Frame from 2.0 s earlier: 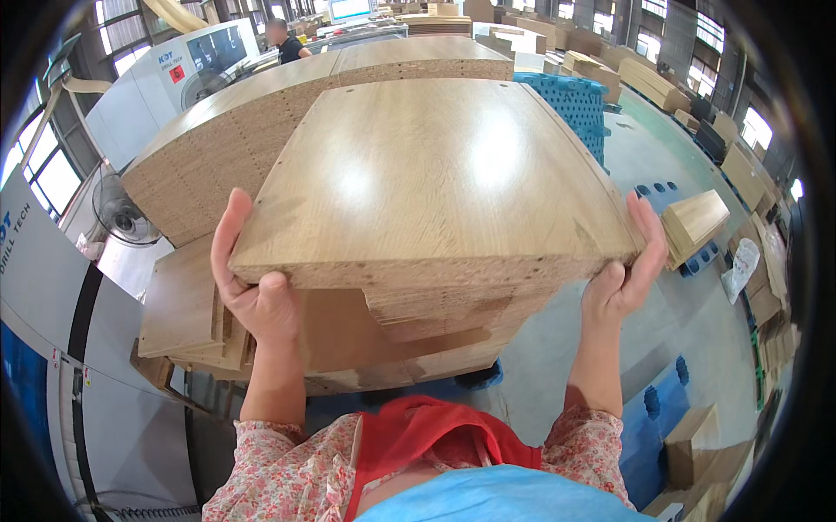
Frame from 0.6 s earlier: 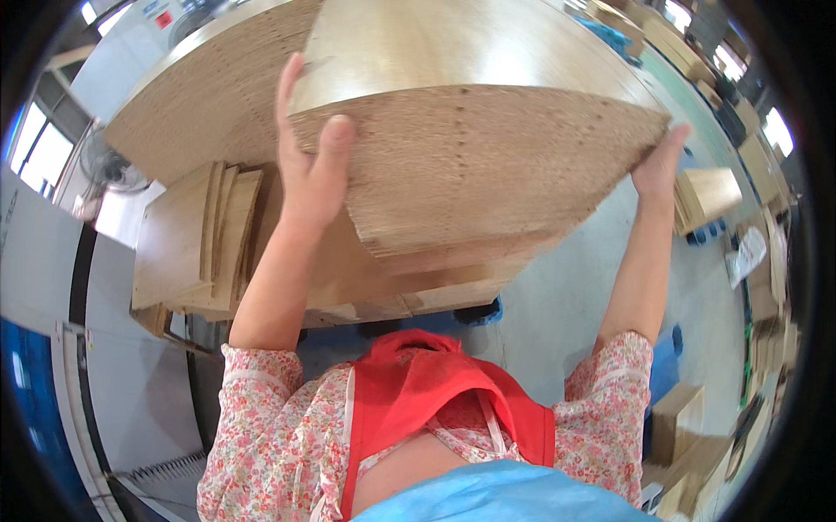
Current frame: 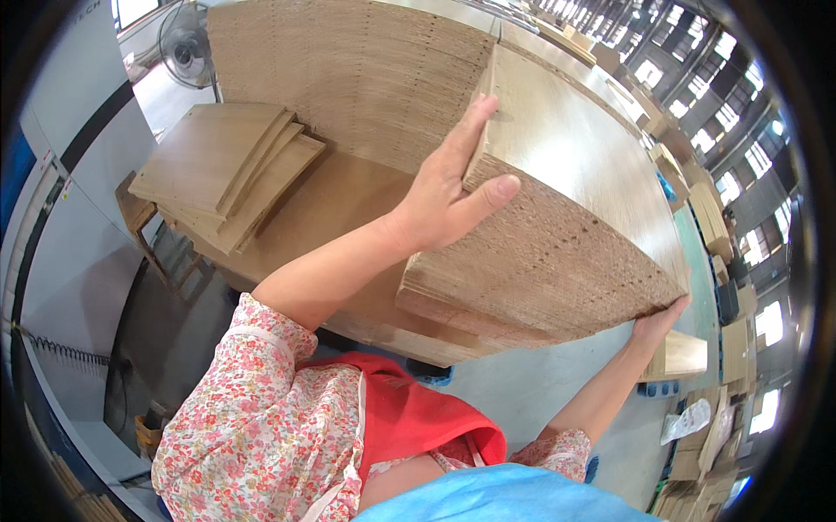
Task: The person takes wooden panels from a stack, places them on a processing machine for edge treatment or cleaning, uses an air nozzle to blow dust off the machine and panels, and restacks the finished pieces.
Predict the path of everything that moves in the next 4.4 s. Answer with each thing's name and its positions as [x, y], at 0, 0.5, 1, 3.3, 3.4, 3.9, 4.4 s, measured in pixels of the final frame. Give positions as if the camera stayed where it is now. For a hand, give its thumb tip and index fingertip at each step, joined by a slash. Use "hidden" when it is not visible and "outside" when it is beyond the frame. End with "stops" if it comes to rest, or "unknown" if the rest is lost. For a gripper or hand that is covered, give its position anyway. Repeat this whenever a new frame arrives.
left hand: [516, 187]/[490, 103] [524, 190]/[495, 106] [515, 193]/[488, 109] [145, 323]/[150, 313] [113, 327]/[117, 318] [31, 354]/[30, 359] unknown
right hand: [690, 294]/[683, 268] [696, 301]/[684, 276] [692, 304]/[679, 284] [138, 132]/[121, 108] [92, 176]/[73, 163] [45, 237]/[36, 239] [23, 297]/[16, 302]

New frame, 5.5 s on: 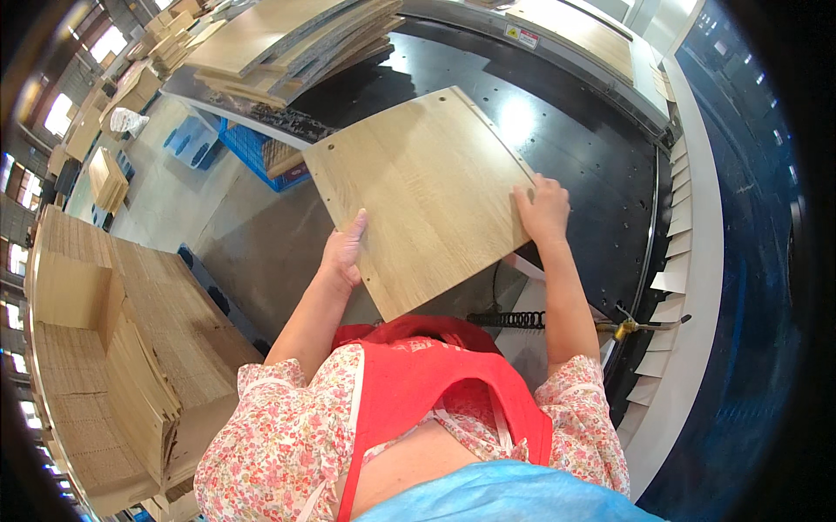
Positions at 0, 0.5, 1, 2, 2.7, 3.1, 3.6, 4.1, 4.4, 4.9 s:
light wooden panel with drilled holes: [421, 196] [533, 107] [524, 108] [557, 102] [110, 272] [112, 405] [106, 377] stops
plain light wooden panel: [268, 29] [268, 29] [268, 29] [268, 29] [268, 29] [268, 29] [247, 38] [283, 102] [379, 121] [535, 176]
left hand: [367, 211]/[372, 207] [433, 146]/[424, 120] [412, 110]/[410, 79] [374, 60]/[392, 40] [144, 281]/[142, 262] [138, 370]/[136, 367] [142, 321]/[159, 309] [202, 136]/[233, 114] [340, 163]/[350, 145] [428, 204]/[435, 178]
right hand: [517, 186]/[539, 173] [618, 174]/[621, 165] [621, 182]/[626, 168] [711, 165]/[691, 131] [357, 10]/outside [262, 70]/[260, 44] [267, 63]/[267, 60] [401, 175]/[397, 158] [416, 232]/[444, 199] [503, 243]/[536, 211]

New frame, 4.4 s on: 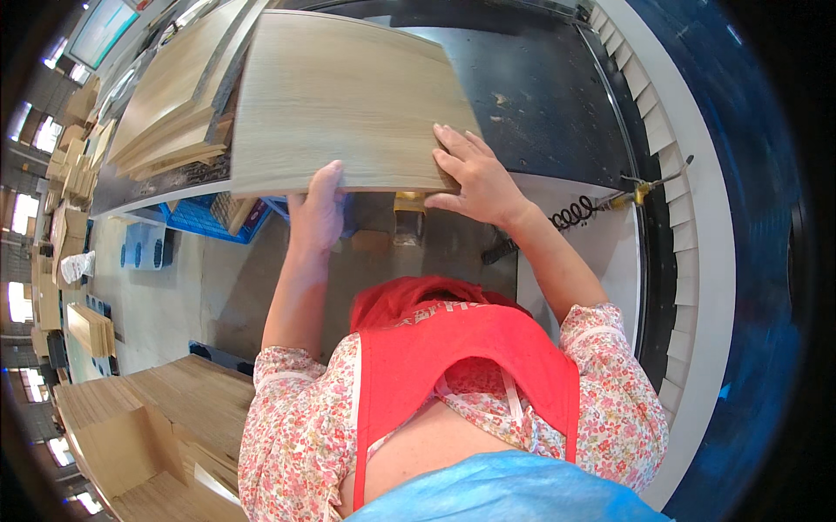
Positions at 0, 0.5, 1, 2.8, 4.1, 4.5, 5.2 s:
plain light wooden panel: [350, 107] [501, 98] [540, 59] hidden [547, 50] stops
brass air blow gun with coiled hose: [641, 191] [641, 191] [641, 191] [641, 191] [502, 190] [516, 162] [596, 204]
left hand: [335, 162]/[330, 143] [421, 164]/[416, 138] [487, 96]/[482, 80] [531, 65]/[511, 33] [377, 100]/[359, 96] [387, 94]/[376, 91] [466, 134]/[464, 118]
right hand: [432, 192]/[440, 152] [501, 168]/[513, 128] [547, 111]/[564, 99] [579, 77]/[595, 76] [496, 194]/[494, 188] [519, 179]/[523, 175] [585, 195]/[571, 201]

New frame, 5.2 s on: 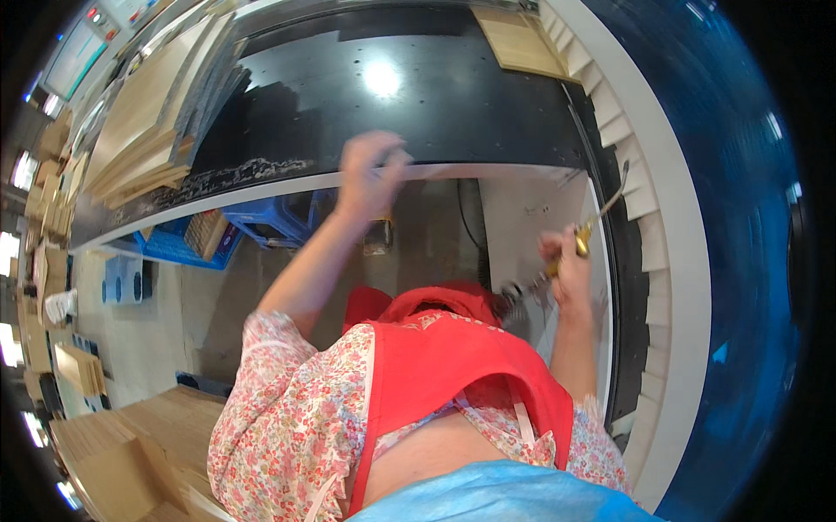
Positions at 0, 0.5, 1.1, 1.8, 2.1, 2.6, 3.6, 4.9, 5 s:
brass air blow gun with coiled hose: [581, 240] [402, 193] [366, 306] [350, 297] [295, 285] [319, 271] [385, 301] [332, 318] [331, 319]
left hand: [404, 168]/[399, 148] [393, 216]/[390, 198] [346, 329]/[324, 304] [326, 312]/[319, 301] [281, 290]/[280, 280] [301, 276]/[308, 266] [359, 302]/[364, 297] [317, 321]/[312, 320] [318, 326]/[313, 326]
right hand: [567, 226]/[549, 235] [435, 238]/[437, 210] [471, 249]/[468, 246] [487, 269]/[482, 266] [498, 279]/[492, 275] [497, 279]/[492, 278] [492, 313]/[489, 310] [479, 332]/[479, 332] [481, 335]/[481, 336]

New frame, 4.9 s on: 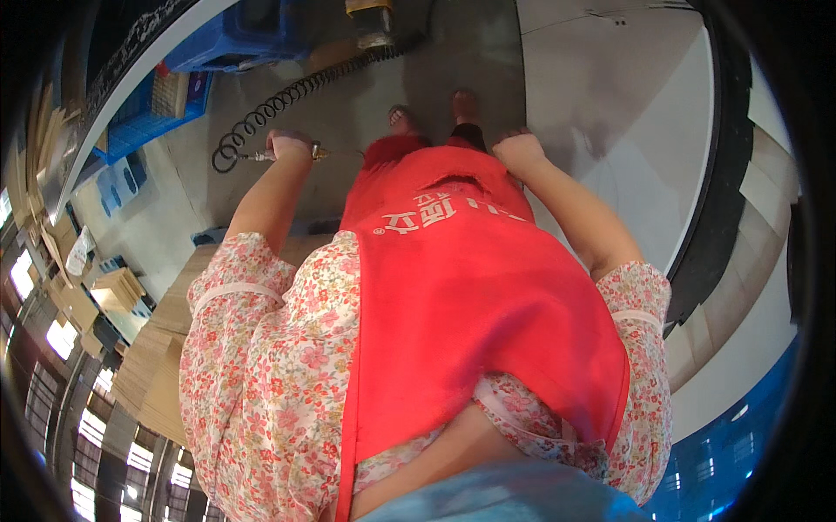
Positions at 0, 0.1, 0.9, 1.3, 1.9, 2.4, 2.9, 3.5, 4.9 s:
brass air blow gun with coiled hose: [311, 153] [311, 152] [446, 122] [519, 141] [434, 114] [421, 142] [497, 101] [521, 74] [453, 96]
left hand: [301, 151]/[296, 150] [303, 157]/[298, 156] [451, 133]/[451, 102] [487, 141]/[507, 93] [400, 207]/[389, 199] [401, 184]/[403, 179] [423, 202]/[411, 199] [408, 202]/[402, 197] [406, 217]/[400, 213]
right hand: [504, 155]/[504, 153] [507, 159]/[507, 159] [477, 141]/[469, 104] [494, 135]/[478, 116] [443, 144]/[414, 120] [444, 160]/[421, 155] [503, 108]/[518, 89] [522, 80]/[540, 76] [460, 100]/[477, 94]

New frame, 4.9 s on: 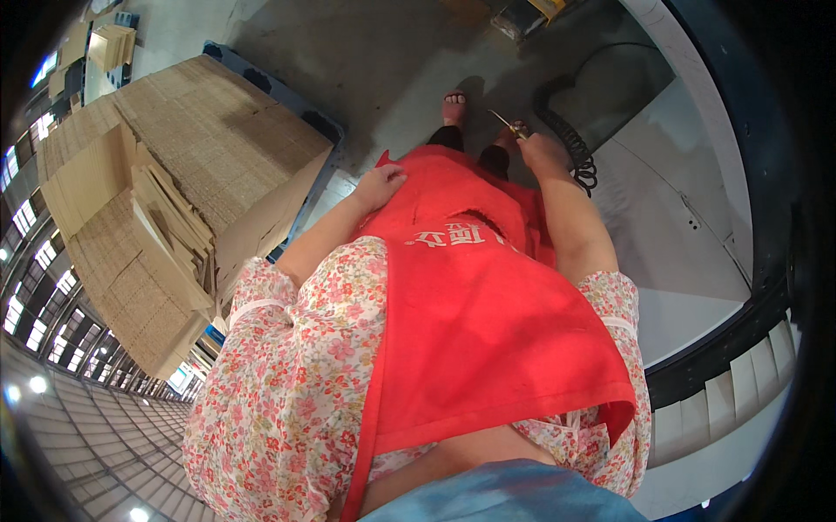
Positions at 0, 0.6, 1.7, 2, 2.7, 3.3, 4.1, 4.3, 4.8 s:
brass air blow gun with coiled hose: [519, 132] [533, 162] [588, 135] [621, 151] [566, 189] [515, 110] [632, 188] [682, 246] [733, 263]
left hand: [404, 179]/[400, 171] [401, 175]/[396, 170] [452, 130]/[445, 117] [437, 110]/[428, 101] [533, 160]/[567, 125] [474, 82]/[477, 73] [560, 171]/[583, 161] [560, 183]/[589, 174] [501, 138]/[509, 124]
right hand: [520, 140]/[534, 147] [532, 163]/[543, 169] [599, 142]/[595, 123] [606, 115]/[601, 105] [553, 150]/[544, 133] [603, 154]/[578, 154] [621, 174]/[620, 166] [684, 233]/[684, 231] [735, 255]/[733, 257]

